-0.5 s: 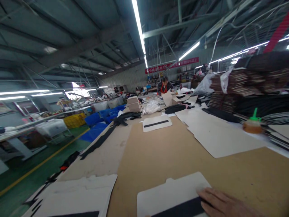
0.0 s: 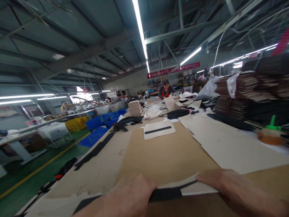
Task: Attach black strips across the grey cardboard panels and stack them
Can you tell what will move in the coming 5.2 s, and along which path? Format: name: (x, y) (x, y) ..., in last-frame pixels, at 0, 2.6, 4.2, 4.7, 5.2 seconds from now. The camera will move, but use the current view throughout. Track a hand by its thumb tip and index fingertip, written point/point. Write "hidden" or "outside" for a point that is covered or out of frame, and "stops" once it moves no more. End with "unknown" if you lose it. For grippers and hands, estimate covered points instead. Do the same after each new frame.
grey cardboard panel with black strip: (169, 192) (160, 132) stops
grey cardboard panel: (233, 143) outside outside stops
left hand: (148, 200)/(158, 200) outside outside outside outside
right hand: (216, 190)/(198, 188) outside outside outside outside

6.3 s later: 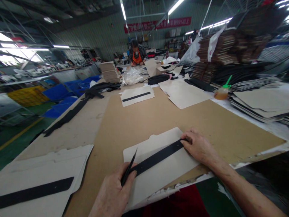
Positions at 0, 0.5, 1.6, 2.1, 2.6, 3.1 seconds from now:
bunch of black strips: (129, 168) (133, 166) (129, 158) (129, 158) (130, 156) (98, 200)
left hand: (134, 170)/(137, 167) (130, 175)/(133, 170) (129, 166)/(129, 165) (128, 165)/(129, 163) (130, 164)/(129, 163) (125, 174)/(138, 161)

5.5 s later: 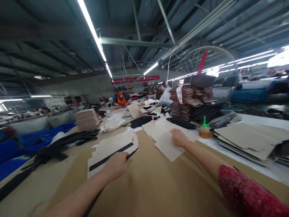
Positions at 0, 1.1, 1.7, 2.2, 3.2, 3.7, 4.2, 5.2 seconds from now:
grey cardboard panel: (171, 137) outside outside stops
bunch of black strips: (130, 156) outside hidden hidden hidden hidden hidden outside
left hand: (129, 159)/(127, 163) outside unknown
right hand: (173, 136)/(170, 133) (220, 215)/(212, 195) unknown

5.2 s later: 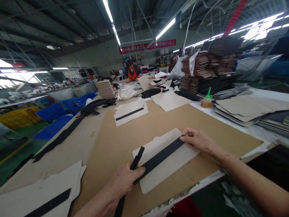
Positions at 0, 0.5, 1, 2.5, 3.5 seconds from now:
bunch of black strips: (136, 161) (133, 151) (138, 156) (144, 158) (141, 154)
black strip: (160, 157) (161, 147) (161, 155) (164, 152) (164, 151)
left hand: (145, 167)/(143, 171) (148, 152)/(140, 152) (146, 165)/(142, 168) (143, 165)/(144, 165) (142, 164)/(142, 163)

